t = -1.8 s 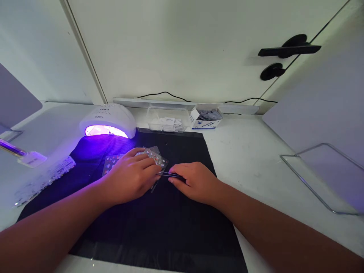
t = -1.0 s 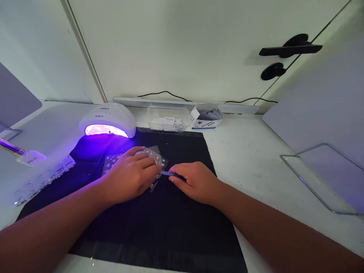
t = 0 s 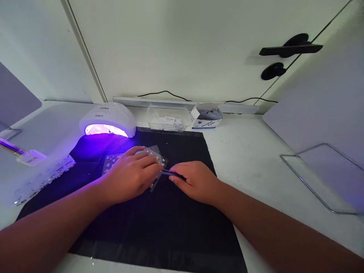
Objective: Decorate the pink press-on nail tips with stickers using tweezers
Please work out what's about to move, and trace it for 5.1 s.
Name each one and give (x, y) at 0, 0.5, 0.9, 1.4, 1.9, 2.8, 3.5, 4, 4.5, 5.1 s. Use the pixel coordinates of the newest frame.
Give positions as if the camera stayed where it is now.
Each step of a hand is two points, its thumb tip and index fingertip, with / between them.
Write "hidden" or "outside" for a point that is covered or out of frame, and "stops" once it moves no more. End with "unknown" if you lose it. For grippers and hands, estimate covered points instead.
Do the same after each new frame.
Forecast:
left hand: (157, 171)/(160, 170) (157, 172)/(159, 171) (157, 172)/(159, 173) (158, 173)/(161, 170) (156, 171)/(159, 171) (158, 172)/(158, 172) (158, 172)/(154, 173) (157, 171)/(157, 170) (114, 130)/(107, 136) (114, 135)/(110, 130)

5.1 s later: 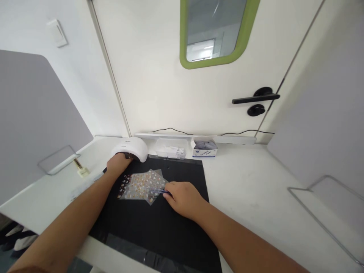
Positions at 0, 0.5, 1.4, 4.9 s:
blue-purple tweezers: (163, 192) (162, 190) (165, 176) (171, 179)
tan strip with pink nail tips: hidden hidden (135, 219) (155, 225)
right hand: (165, 194)/(168, 195) (164, 192)/(167, 194) (176, 178)/(176, 180) (213, 145)/(215, 146)

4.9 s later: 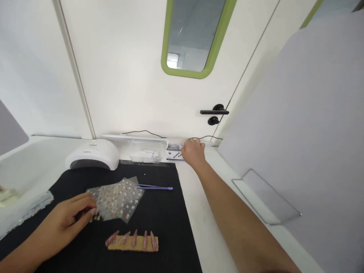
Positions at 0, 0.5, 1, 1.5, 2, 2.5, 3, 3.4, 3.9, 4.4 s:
white alcohol pad packet: hidden hidden (180, 148) (185, 144) (133, 189) (131, 191) (129, 203) (128, 206) (124, 212) (123, 215)
left hand: (97, 209)/(94, 215) (96, 210)/(96, 216) (94, 210)/(94, 218) (94, 209)/(93, 217) (124, 194)/(132, 182) (126, 192)/(130, 193) (127, 191)/(124, 200) (128, 194)/(124, 202) (123, 200)/(115, 209) (127, 197)/(115, 207)
right hand: (184, 146)/(185, 147) (182, 151)/(184, 147) (182, 147)/(185, 144) (189, 140)/(187, 145) (140, 185)/(143, 190) (137, 188)/(139, 193) (130, 191)/(133, 198) (132, 194)/(136, 201) (129, 197)/(136, 207) (131, 204)/(138, 218)

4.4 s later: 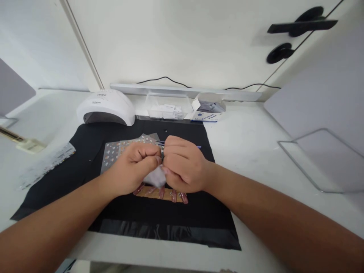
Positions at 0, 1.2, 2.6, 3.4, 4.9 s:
white alcohol pad packet: (156, 177) (161, 156) (162, 148) (161, 149) (164, 150)
left hand: (157, 156)/(144, 166) (159, 99)/(155, 110) (153, 149)/(157, 152) (150, 150)/(154, 153) (146, 152)/(158, 154)
right hand: (165, 165)/(176, 182) (171, 152)/(169, 158) (171, 145)/(166, 145) (171, 145)/(166, 148) (170, 149)/(165, 152)

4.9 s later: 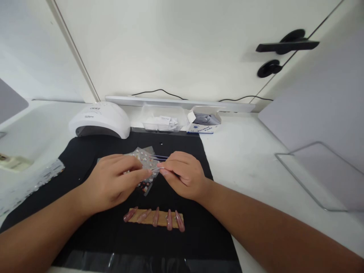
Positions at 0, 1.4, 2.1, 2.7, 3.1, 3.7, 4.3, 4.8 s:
white alcohol pad packet: (156, 169) (155, 168) (155, 169) (157, 181) (155, 182) (163, 163) hidden hidden
small white alcohol wipe: hidden hidden hidden hidden hidden (141, 163) (141, 160) (133, 159)
left hand: (136, 172)/(149, 174) (142, 170)/(152, 172) (147, 172)/(154, 175) (144, 177)/(150, 184) (142, 180)/(147, 188) (132, 163)/(139, 163) (135, 161)/(142, 163) (132, 158)/(136, 161)
right hand: (162, 167)/(157, 171) (161, 168)/(156, 170) (160, 165)/(156, 169) (153, 169)/(152, 172) (154, 168)/(162, 178) (166, 152)/(173, 164) (172, 100)/(177, 103) (202, 201)/(202, 197)

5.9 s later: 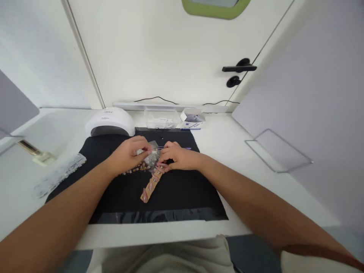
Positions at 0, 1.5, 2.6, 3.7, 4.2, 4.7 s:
small white alcohol wipe: (149, 152) (161, 165) (155, 162) (163, 164) (160, 164) (155, 161)
left hand: (150, 150)/(151, 153) (161, 161)/(163, 164) (156, 160)/(156, 163) (163, 162)/(165, 164) (159, 161)/(161, 165) (155, 158)/(156, 162)
right hand: (165, 170)/(161, 168) (158, 166)/(162, 166) stops

